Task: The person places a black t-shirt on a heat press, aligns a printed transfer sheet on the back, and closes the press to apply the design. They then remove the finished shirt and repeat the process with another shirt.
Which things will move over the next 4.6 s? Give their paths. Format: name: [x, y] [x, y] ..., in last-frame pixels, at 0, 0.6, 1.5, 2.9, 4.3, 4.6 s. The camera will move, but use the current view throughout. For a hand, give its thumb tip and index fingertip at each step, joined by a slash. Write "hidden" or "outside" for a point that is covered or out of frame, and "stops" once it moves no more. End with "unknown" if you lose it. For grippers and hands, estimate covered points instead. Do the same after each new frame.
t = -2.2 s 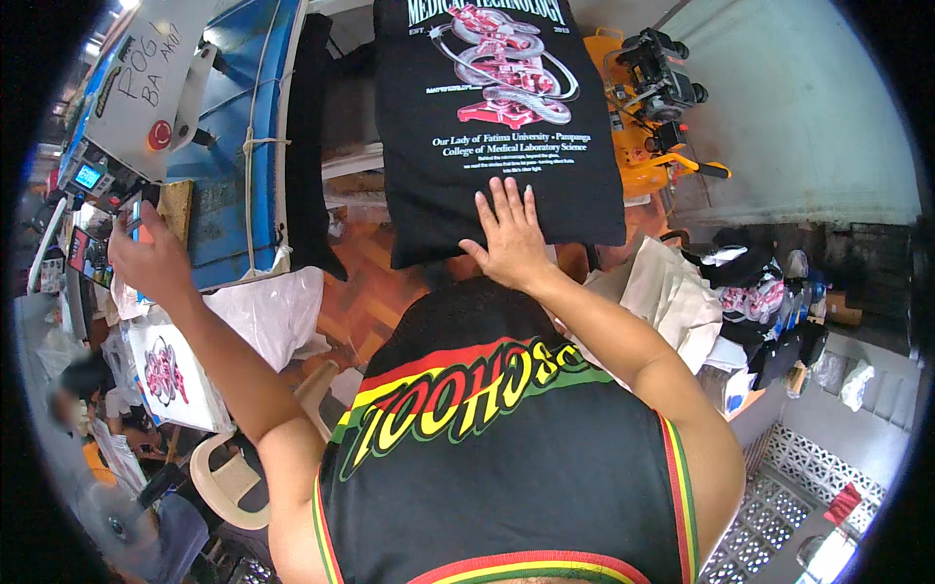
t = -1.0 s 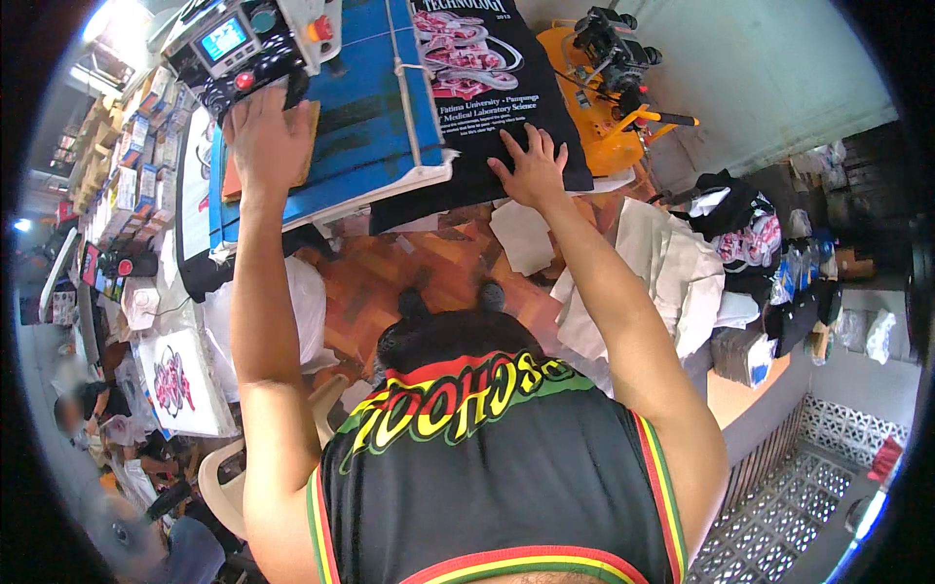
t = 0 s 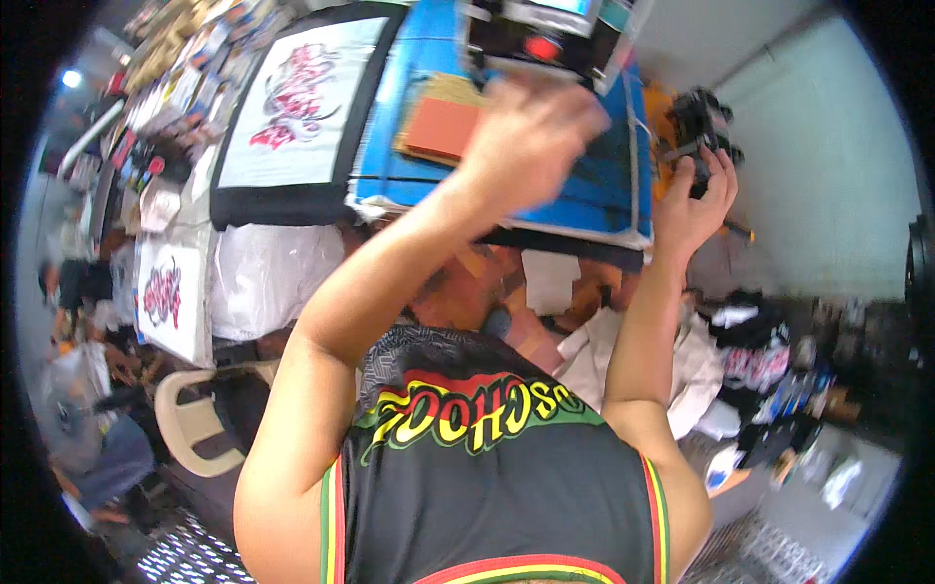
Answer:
blue heat press head with control box: [519, 117] [576, 76] [551, 87] stops
black t-shirt with transfer sheet: [299, 117] [299, 117] [297, 117] [320, 577] stops
left hand: [565, 147]/[579, 120] [217, 249]/[218, 242] [220, 217]/[228, 218] outside [254, 438]/[264, 442] [257, 434]/[264, 436]
right hand: [674, 160]/[700, 149] [603, 31]/[699, 44] [371, 170]/[388, 164] [267, 517]/[264, 507] [348, 348]/[355, 336] [331, 376]/[337, 363]

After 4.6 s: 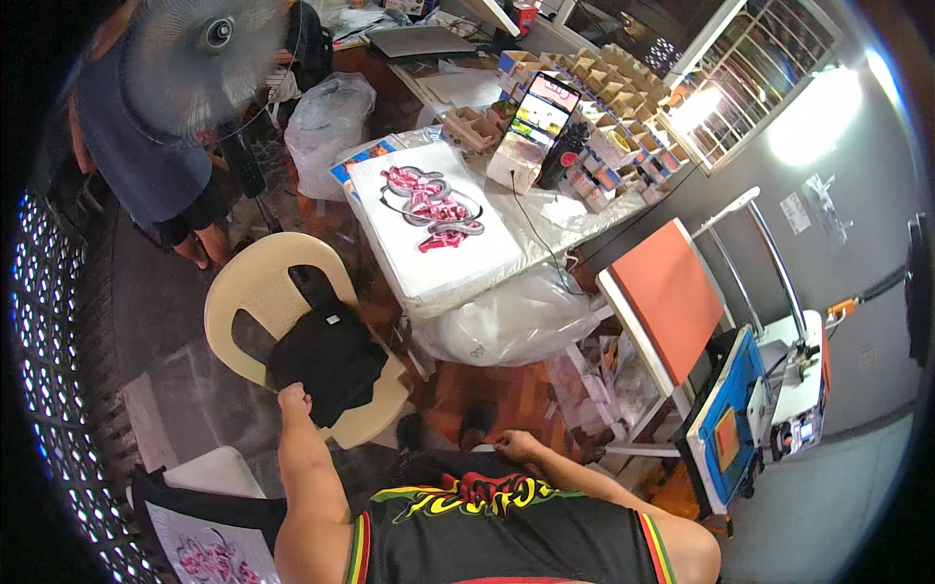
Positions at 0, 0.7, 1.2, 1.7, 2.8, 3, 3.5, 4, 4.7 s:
plain black t-shirt: [327, 358] [528, 401] [622, 507] [589, 533] [572, 508] [574, 503] [616, 431] [631, 350] [649, 314]
left hand: [300, 379]/[303, 388] [423, 447]/[424, 431] [613, 511]/[626, 498] [601, 530]/[621, 518] [580, 491]/[587, 488] [582, 493]/[591, 490] [617, 366]/[622, 353] [600, 256]/[609, 257] [619, 240]/[599, 247]
right hand: [494, 449]/[498, 442] [558, 422]/[554, 405] [657, 527]/[673, 523] [599, 554]/[593, 552] outside [587, 519]/[616, 507] [641, 464]/[645, 462] [672, 439]/[676, 434] [684, 376]/[677, 389]

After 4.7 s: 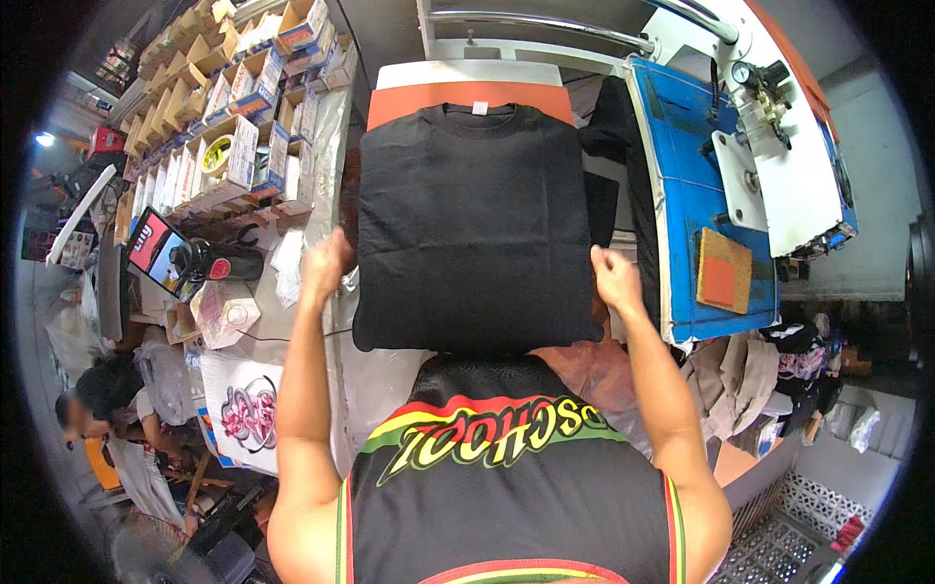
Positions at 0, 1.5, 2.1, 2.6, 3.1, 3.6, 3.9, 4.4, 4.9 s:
plain black t-shirt: [475, 226] [476, 260] [476, 260] [479, 263] [480, 272] [480, 273] [480, 271] [487, 263] [476, 260]
small red rubber pad: [716, 280] [733, 272] [438, 264] [469, 130] hidden hidden hidden hidden hidden
left hand: [344, 233]/[345, 251] [339, 302]/[337, 298] [421, 266]/[425, 251] [445, 121]/[455, 108] [455, 175]/[451, 161] [454, 176]/[447, 171] [463, 212]/[452, 202] [468, 217]/[465, 198] [288, 289]/[278, 282]
right hand: [591, 251]/[599, 256] [733, 277]/[760, 279] [484, 246]/[491, 244] [490, 173]/[497, 167] [496, 173]/[496, 166] [502, 172]/[503, 167] [490, 208]/[506, 209] [470, 213]/[472, 184] [469, 209]/[472, 178]

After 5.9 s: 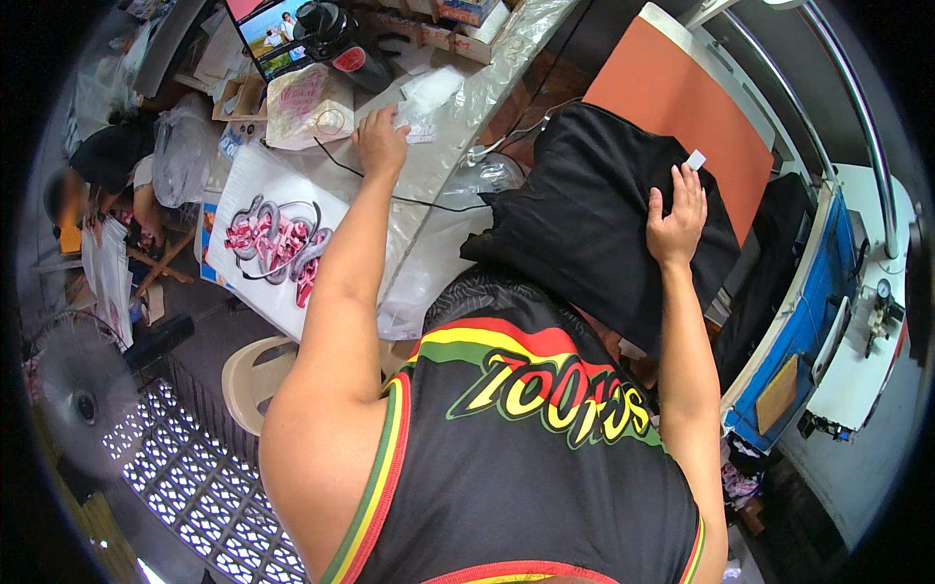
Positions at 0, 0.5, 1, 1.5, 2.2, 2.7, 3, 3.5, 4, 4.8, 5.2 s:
small neck label transfer: [403, 120] [379, 86] [621, 222] [672, 181] [666, 181] [668, 182] [669, 182] [667, 182] [670, 182] stops
left hand: [406, 127]/[394, 109] [390, 105]/[382, 103] [605, 222]/[611, 219] [654, 206]/[674, 182] [645, 200]/[661, 185] stops
right hand: [657, 190]/[677, 167] [659, 191]/[679, 170] [634, 232]/[624, 237] [683, 194]/[677, 200] [668, 219]/[679, 201] [669, 220]/[680, 202] unknown

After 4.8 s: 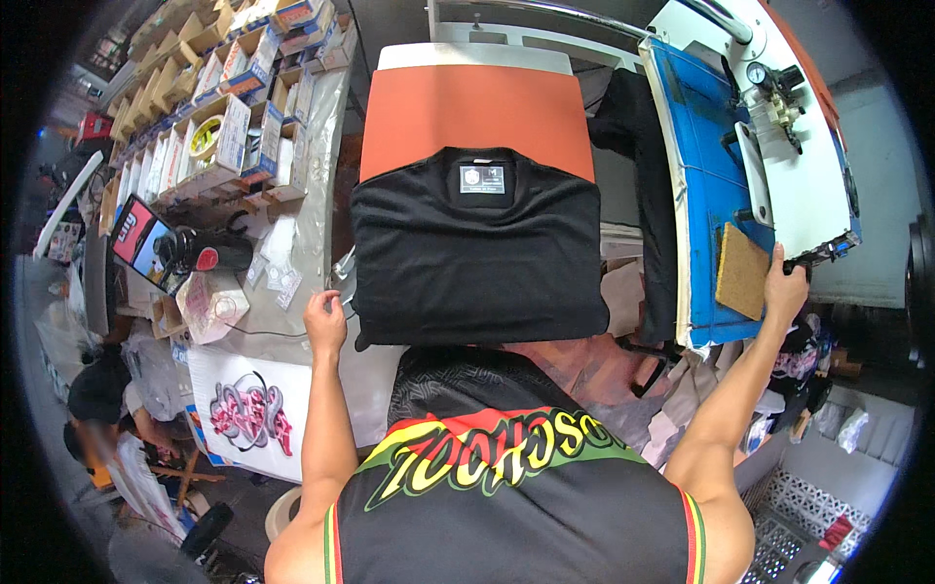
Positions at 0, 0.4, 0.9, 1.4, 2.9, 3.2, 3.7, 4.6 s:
blue heat press head with control box: [738, 182] [685, 174] [560, 202] [563, 269] stops
black printed t-shirt: [643, 175] [643, 175] [643, 175] [643, 175] [580, 484] [533, 556] outside outside
left hand: [335, 297]/[334, 293] [366, 329]/[366, 329] [386, 340]/[388, 335] [414, 368]/[413, 372] outside outside outside [690, 556]/[688, 555]
right hand: [779, 240]/[790, 266] [720, 240]/[737, 257] [581, 253]/[695, 194] [622, 257]/[669, 221] [755, 494]/[731, 480] outside outside outside

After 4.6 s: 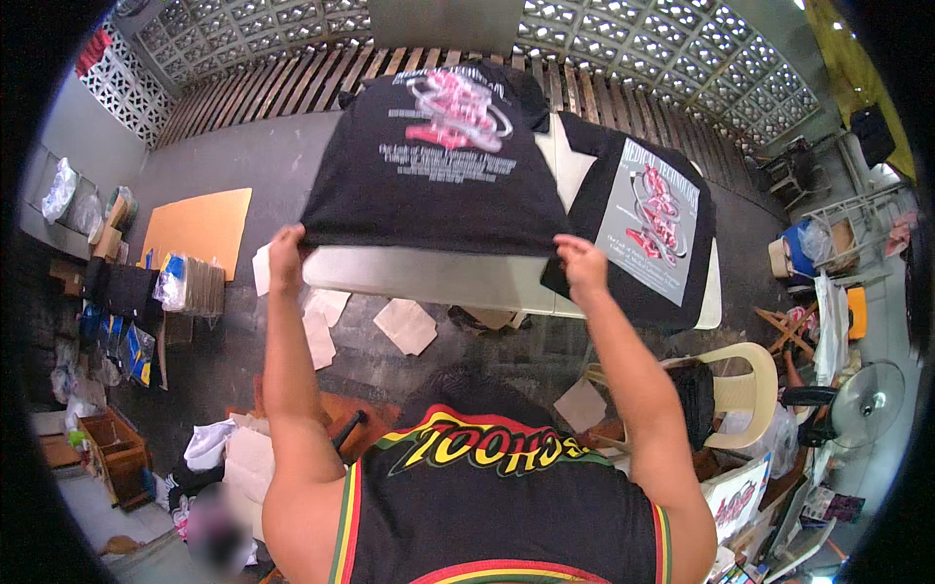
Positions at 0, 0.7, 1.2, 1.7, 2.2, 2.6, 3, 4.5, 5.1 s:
black printed t-shirt: [438, 161] [452, 193] [452, 193] hidden hidden hidden hidden hidden hidden
left hand: [299, 225]/[304, 227] [422, 272]/[408, 247] [486, 339]/[476, 327] [648, 431]/[644, 431] [613, 430]/[611, 427] [612, 476]/[610, 473] [619, 492]/[613, 491] [605, 493]/[603, 488] [644, 559]/[642, 561]
right hand: [558, 247]/[554, 239] [564, 377]/[567, 365] [577, 503]/[577, 501] outside outside outside outside outside outside

